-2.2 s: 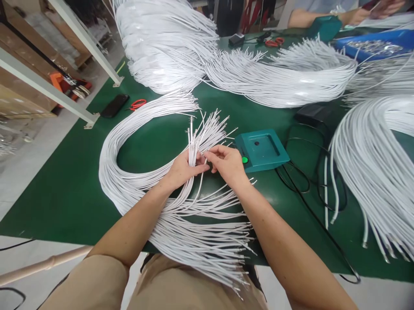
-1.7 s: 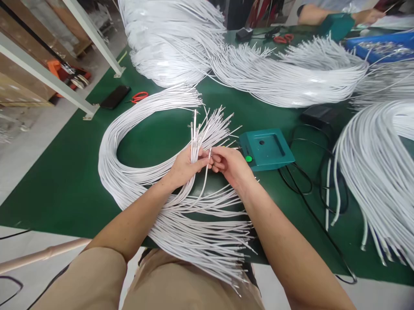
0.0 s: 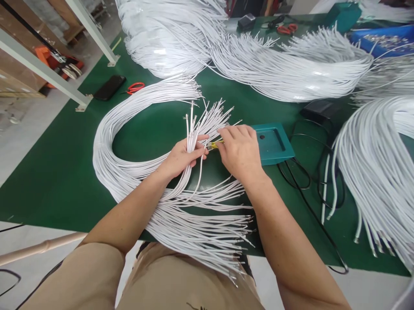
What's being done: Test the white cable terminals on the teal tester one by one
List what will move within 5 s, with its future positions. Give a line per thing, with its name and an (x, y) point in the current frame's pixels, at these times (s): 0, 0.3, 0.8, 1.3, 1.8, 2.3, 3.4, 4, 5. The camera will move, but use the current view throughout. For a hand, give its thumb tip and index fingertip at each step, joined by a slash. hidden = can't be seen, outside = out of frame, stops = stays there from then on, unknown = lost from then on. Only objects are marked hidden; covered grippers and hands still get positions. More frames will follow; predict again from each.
white cable: hidden hidden hidden hidden (204, 148) (204, 160) (203, 159) (205, 164) (204, 165)
left hand: (208, 151)/(208, 138) (208, 151)/(208, 140) (209, 153)/(207, 143) (205, 150)/(204, 142) (211, 155)/(211, 142) (209, 150)/(211, 144) (212, 150)/(200, 150) (213, 155)/(205, 156) (212, 153)/(213, 142)
right hand: (221, 142)/(218, 141) (229, 144)/(224, 146) (229, 141)/(227, 139) (208, 154)/(206, 152) (210, 148)/(210, 157) (209, 140)/(214, 146) (211, 138)/(215, 150) (213, 134)/(211, 147) (215, 144)/(214, 152)

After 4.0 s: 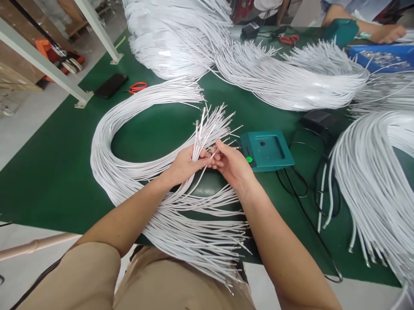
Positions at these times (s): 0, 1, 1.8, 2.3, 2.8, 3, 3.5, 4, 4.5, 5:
bunch of white cables: (196, 158) (197, 156) (196, 151) (196, 154) (195, 154) (191, 153) (189, 150) (200, 159) (198, 155) (197, 154)
white cable: (206, 168) (204, 169) (201, 167) (200, 169) (199, 171) (198, 169) (194, 182) hidden hidden hidden
white cable: hidden hidden hidden hidden hidden hidden hidden (213, 157) (212, 168) (207, 169)
left hand: (214, 160)/(206, 159) (214, 157)/(214, 146) (212, 154)/(210, 142) (208, 157)/(208, 145) (207, 158)/(207, 147) (207, 155)/(206, 144) (205, 150)/(205, 145) (215, 163)/(213, 156) (212, 152)/(212, 147) (214, 157)/(206, 149)
right hand: (216, 138)/(213, 151) (216, 148)/(215, 156) (229, 149)/(224, 148) (227, 146)/(223, 148) (242, 140)/(246, 127) (234, 142)/(234, 132) (195, 178)/(196, 181) (223, 137)/(224, 146) (210, 146)/(211, 153) (212, 144)/(212, 148)

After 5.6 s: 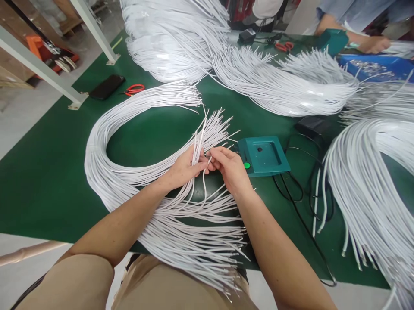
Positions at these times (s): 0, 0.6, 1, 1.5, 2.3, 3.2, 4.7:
white cable: (204, 177) (200, 176) (201, 178) (201, 176) (201, 176) (234, 187) hidden
left hand: (210, 163)/(202, 157) (207, 161)/(201, 152) (207, 161)/(210, 149) (205, 160)/(205, 150) (206, 162)/(206, 152) (203, 160)/(202, 153) (207, 166)/(197, 154)
right hand: (211, 148)/(209, 154) (212, 149)/(210, 155) (211, 156)/(209, 161) (225, 156)/(219, 153) (235, 147)/(238, 133) (194, 189)/(198, 197) (205, 154)/(206, 158)

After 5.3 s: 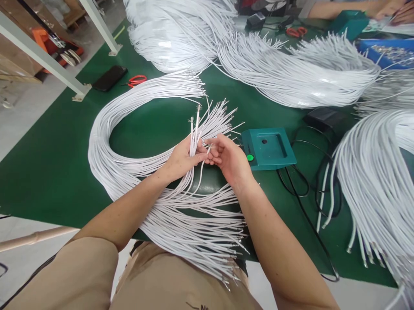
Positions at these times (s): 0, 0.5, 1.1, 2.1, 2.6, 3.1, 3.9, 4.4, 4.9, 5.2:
white cable: (202, 168) (202, 168) (202, 169) (201, 167) (202, 168) (193, 179) hidden hidden hidden hidden
white cable: hidden hidden hidden hidden hidden hidden (214, 149) (208, 156) (206, 163) (208, 166)
left hand: (212, 156)/(202, 148) (211, 155)/(202, 148) (211, 155)/(211, 137) (211, 153)/(208, 140) (209, 155)/(208, 143) (206, 152)/(204, 143) (212, 160)/(206, 152) (213, 155)/(201, 153) (213, 153)/(197, 150) (216, 156)/(200, 152)
right hand: (213, 137)/(212, 148) (214, 139)/(211, 146) (213, 142)/(212, 148) (228, 146)/(223, 146) (237, 138)/(240, 126) (196, 173)/(194, 174) (235, 130)/(228, 137) (218, 137)/(218, 145) (217, 136)/(219, 151) (217, 134)/(216, 152)

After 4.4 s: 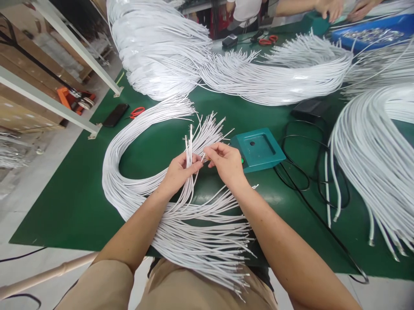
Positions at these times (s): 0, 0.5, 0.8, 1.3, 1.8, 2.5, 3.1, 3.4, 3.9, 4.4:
white cable: (200, 166) (198, 172) (200, 175) (198, 175) (198, 178) (201, 179) (199, 179) (195, 193) hidden hidden
left hand: (204, 164)/(194, 165) (203, 162)/(190, 163) (206, 165)/(192, 164) (202, 162)/(199, 147) (202, 163)/(200, 151) (203, 166)/(202, 154) (201, 165)/(198, 153) (200, 165)/(199, 158) (204, 167)/(201, 156) (200, 163)/(189, 164)
right hand: (204, 148)/(206, 155) (202, 148)/(207, 160) (200, 146)/(205, 161) (201, 153)/(200, 156) (214, 152)/(212, 151) (218, 155)/(216, 156) (227, 145)/(227, 134) (195, 185)/(193, 187) (200, 158)/(202, 159) (200, 154)/(201, 159)

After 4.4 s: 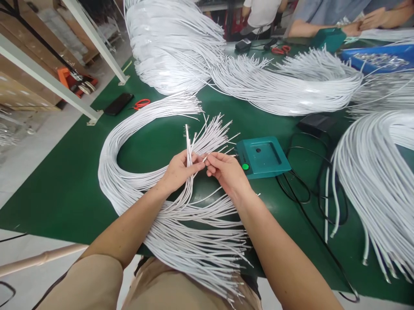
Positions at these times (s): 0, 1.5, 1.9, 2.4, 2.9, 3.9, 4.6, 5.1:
white cable: (201, 164) (196, 176) (196, 176) (197, 177) (195, 174) hidden hidden hidden
white cable: hidden hidden hidden hidden hidden (205, 166) (201, 175) (202, 177)
left hand: (204, 164)/(193, 164) (204, 164)/(207, 154) (206, 163)/(205, 152) (206, 165)/(205, 156) (203, 162)/(201, 151) (210, 167)/(200, 168) (207, 163)/(195, 164) (208, 164)/(197, 164)
right hand: (206, 155)/(207, 161) (209, 157)/(207, 162) (227, 158)/(222, 159) (225, 157)/(222, 159) (228, 150)/(228, 143) (208, 153)/(212, 159) (209, 150)/(211, 161) (211, 149)/(210, 163)

